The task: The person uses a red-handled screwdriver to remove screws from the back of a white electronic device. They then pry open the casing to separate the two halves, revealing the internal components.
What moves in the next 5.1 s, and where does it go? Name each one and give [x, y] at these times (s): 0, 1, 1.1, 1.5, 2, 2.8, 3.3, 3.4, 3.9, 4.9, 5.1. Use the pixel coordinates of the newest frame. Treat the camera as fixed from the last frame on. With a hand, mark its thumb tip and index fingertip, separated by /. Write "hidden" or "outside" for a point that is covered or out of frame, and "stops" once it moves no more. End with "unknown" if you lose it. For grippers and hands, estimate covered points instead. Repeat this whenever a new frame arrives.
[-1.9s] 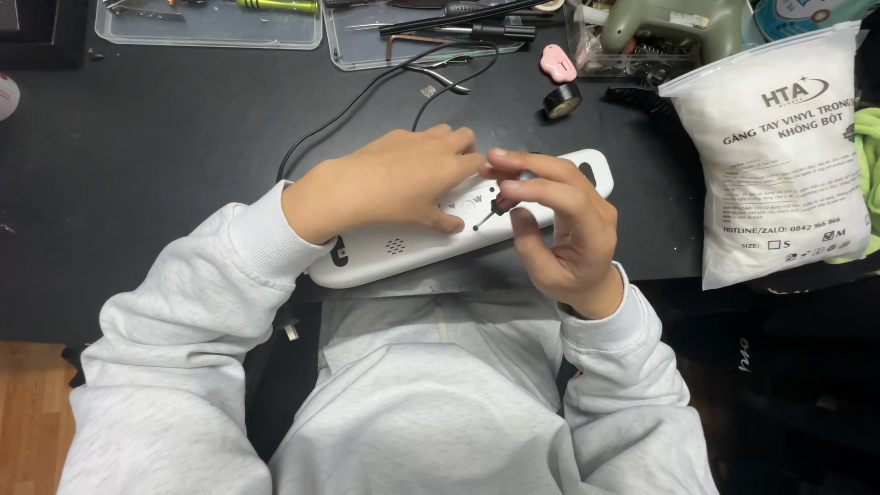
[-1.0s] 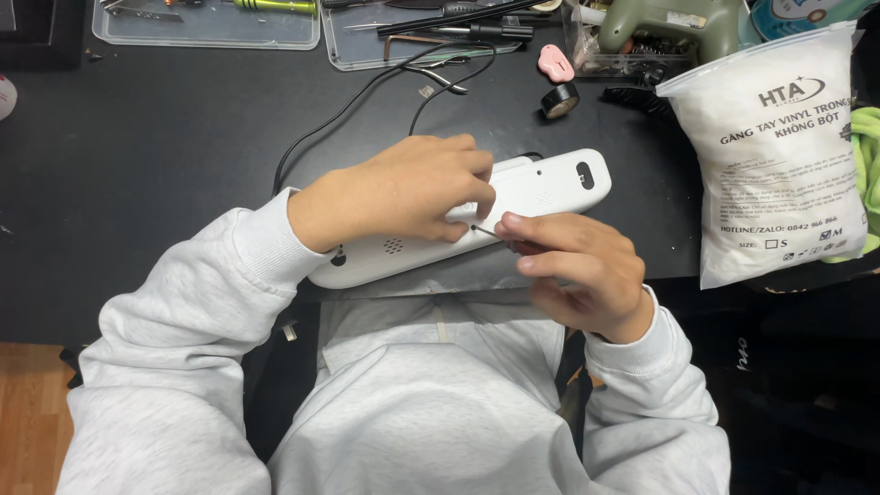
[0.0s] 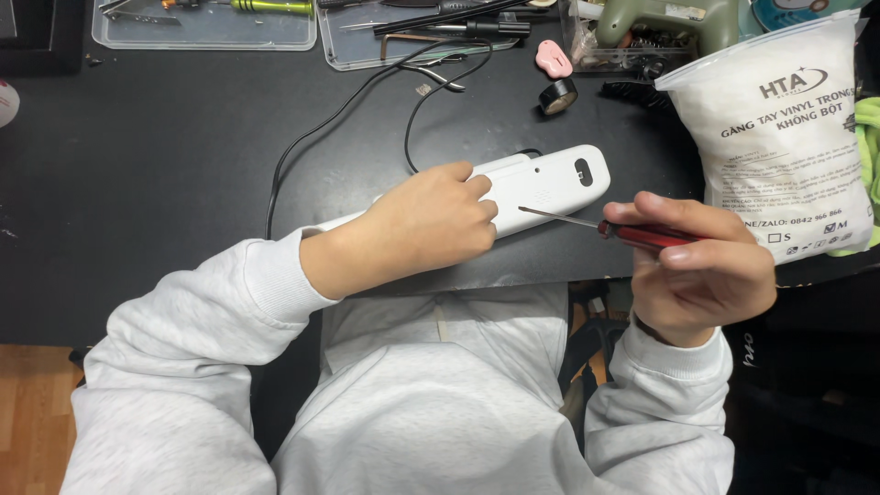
red-handled screwdriver: [619, 231] [615, 211] [614, 209] [589, 200] [581, 201] [585, 193] stops
left hand: [464, 213]/[450, 241] [459, 206]/[457, 230] [461, 206]/[460, 228] [462, 206]/[460, 226] [467, 208]/[466, 223] [459, 220]/[463, 217] [467, 219]/[469, 215] stops
right hand: [640, 226]/[674, 253] [640, 215]/[673, 228] [636, 212]/[668, 224] [609, 206]/[616, 207] [601, 203]/[606, 203] [599, 195]/[595, 182] [600, 197]/[595, 183] [601, 197]/[596, 184] [602, 197]/[596, 183] [609, 195]/[608, 185] [610, 196]/[610, 185]

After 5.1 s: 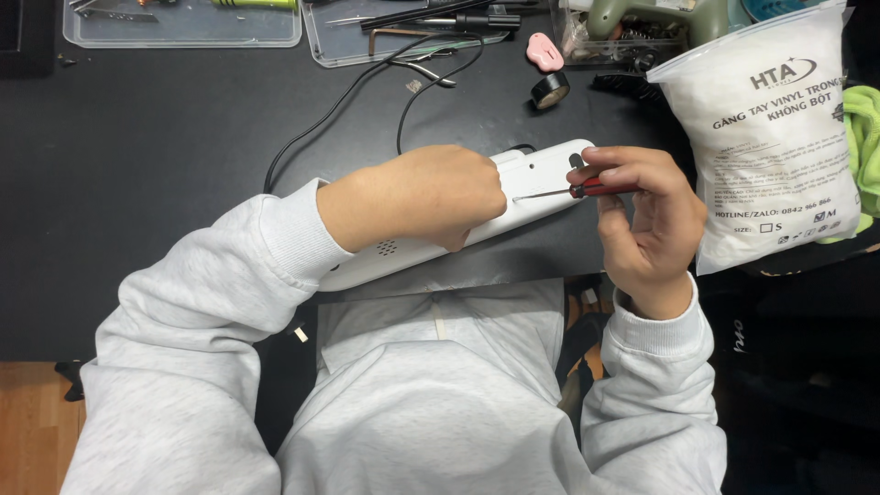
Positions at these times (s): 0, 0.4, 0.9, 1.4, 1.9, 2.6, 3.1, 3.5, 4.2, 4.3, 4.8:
red-handled screwdriver: [584, 188] [584, 189] [552, 210] [529, 202] [523, 197] [497, 204] [499, 202] [503, 201] [519, 197] [531, 189] [540, 164]
left hand: [453, 216]/[468, 215] [456, 212]/[469, 208] [435, 246]/[484, 201] [438, 249]/[490, 195] [438, 249]/[492, 192] [441, 248]/[487, 193] [442, 246]/[484, 192] [441, 248]/[490, 191] [438, 250]/[480, 206] [438, 248]/[479, 204] [435, 248]/[462, 206]
right hand: [606, 191]/[605, 181] [604, 190]/[605, 178] [563, 216]/[610, 177] [533, 207]/[571, 166] [523, 203]/[560, 161] [492, 213]/[502, 174] [501, 208]/[504, 172] [499, 207]/[508, 172] [512, 210]/[543, 177] [531, 197]/[575, 159] [542, 159]/[583, 120]

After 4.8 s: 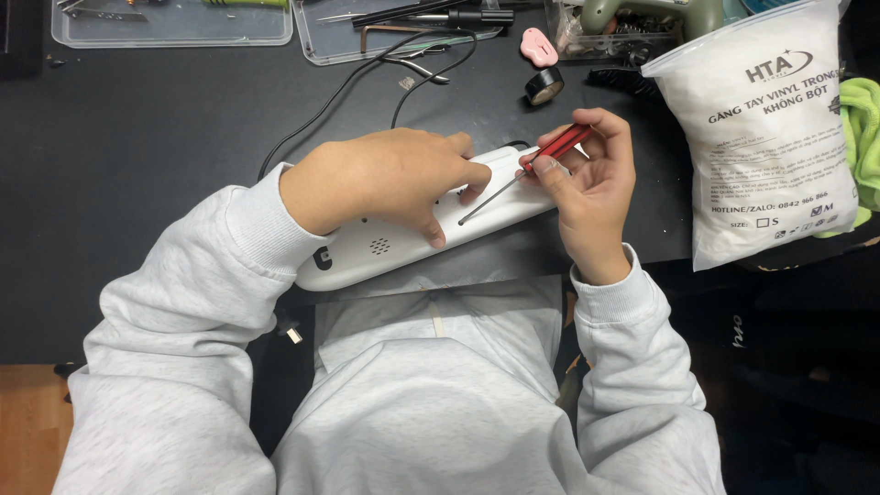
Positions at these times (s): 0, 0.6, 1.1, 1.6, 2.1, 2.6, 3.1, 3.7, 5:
red-handled screwdriver: [535, 161] [542, 166] [535, 164] [535, 162] [536, 161] [539, 160] [565, 148] [559, 149] [558, 149]
left hand: [431, 247]/[458, 204] [433, 246]/[452, 204] [433, 246]/[452, 204] [439, 236]/[444, 211] [450, 225]/[447, 213] [456, 208]/[457, 204] [411, 150]/[413, 140] [310, 51]/[303, 46] [399, 268]/[406, 182]
right hand: [537, 156]/[578, 115] [544, 163]/[590, 119] [534, 158]/[577, 116] [538, 154]/[573, 112] [539, 153]/[575, 113] [541, 152]/[577, 111] [571, 134]/[607, 104] [564, 139]/[599, 107] [561, 140]/[601, 103]

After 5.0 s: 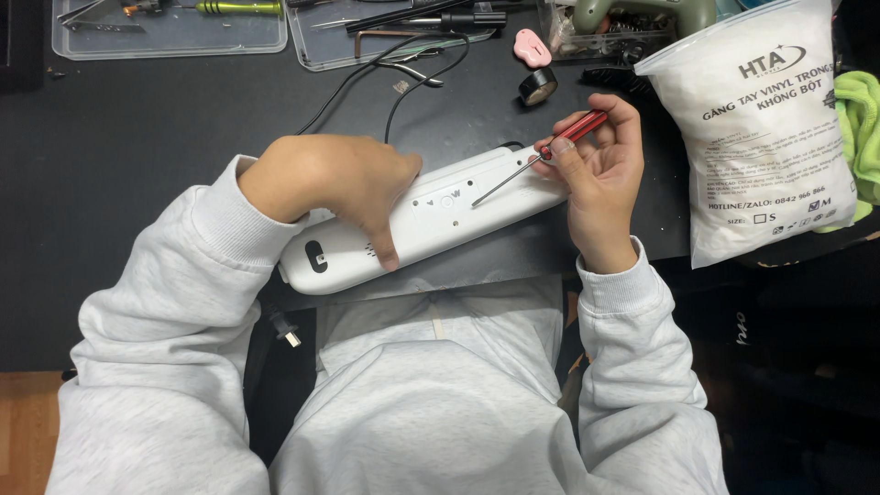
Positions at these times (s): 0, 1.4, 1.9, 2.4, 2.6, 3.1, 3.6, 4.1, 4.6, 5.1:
red-handled screwdriver: [551, 147] [563, 149] [574, 153] [557, 178] [553, 187] [544, 202] [537, 207] [536, 206] [536, 203] [550, 172]
small dark screw: [469, 183] [469, 183] [469, 183] [469, 183] [469, 183] [482, 194] stops
left hand: [395, 268]/[401, 184] [377, 222]/[421, 177] [375, 214]/[417, 193] [375, 214]/[415, 194] [377, 214]/[419, 189] [377, 215]/[421, 188] [378, 219]/[415, 187] [377, 215]/[414, 195] [378, 225]/[402, 198] [382, 224]/[404, 195]
right hand: [554, 138]/[593, 100] [570, 138]/[611, 113] [585, 141]/[635, 120] [566, 175]/[619, 161] [553, 187]/[604, 180] [542, 205]/[585, 207] [531, 213]/[559, 216] [531, 211]/[553, 208] [535, 213]/[562, 203] [566, 179]/[597, 150]

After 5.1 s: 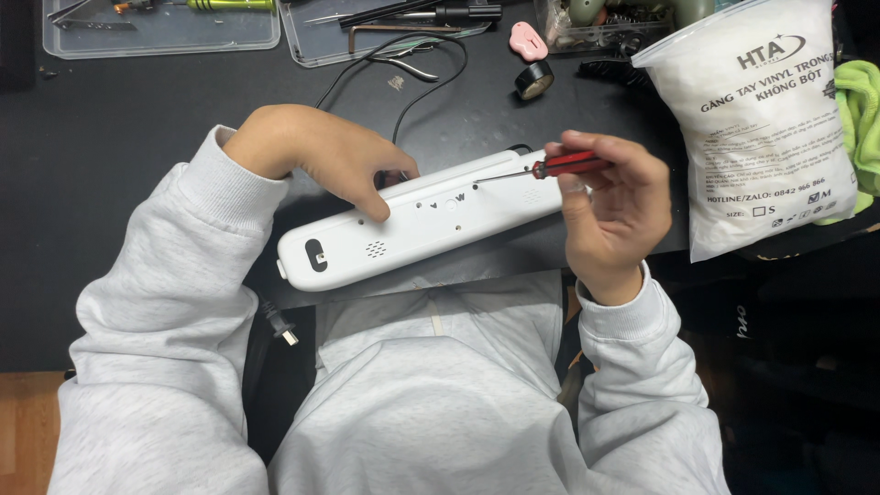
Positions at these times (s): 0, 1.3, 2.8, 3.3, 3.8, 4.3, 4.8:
red-handled screwdriver: [549, 168] [552, 194] [544, 206] [542, 208] [542, 209] [542, 202] [560, 174]
right hand: [564, 175]/[596, 145] [561, 201]/[592, 179] [551, 212]/[574, 204] [548, 214]/[569, 208] [547, 215]/[568, 208] [547, 210]/[573, 196] [573, 173]/[612, 143]

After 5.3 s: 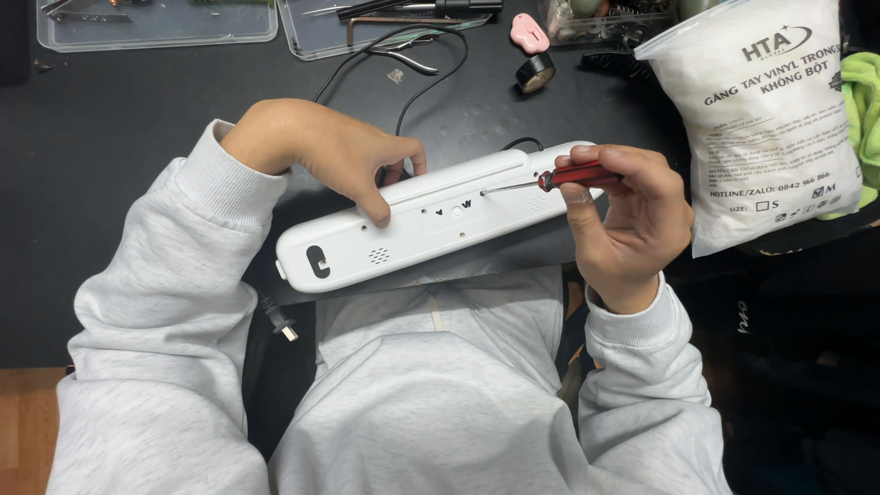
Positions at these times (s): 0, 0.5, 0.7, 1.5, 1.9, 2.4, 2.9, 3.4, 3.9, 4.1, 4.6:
red-handled screwdriver: [557, 179] [558, 182] [555, 185] [543, 200] [543, 201] [565, 206] [571, 199] [570, 200] [573, 203] [576, 201] hidden
left hand: [382, 227]/[411, 177] [381, 228]/[411, 178] [382, 227]/[411, 177] [381, 226]/[410, 177] [382, 226]/[411, 177] [383, 225]/[411, 178] [380, 214]/[413, 183] [409, 197]/[431, 163] [467, 218]/[475, 198] [463, 201]/[464, 197] [479, 187]/[483, 184]
right hand: [566, 180]/[603, 151] [566, 183]/[605, 152] [563, 185]/[605, 156] [545, 206]/[580, 190] [544, 210]/[579, 194] [571, 214]/[621, 201] [580, 208]/[646, 194] [583, 209]/[645, 197] [589, 215]/[653, 203] [593, 216]/[657, 205] [571, 193]/[559, 188]

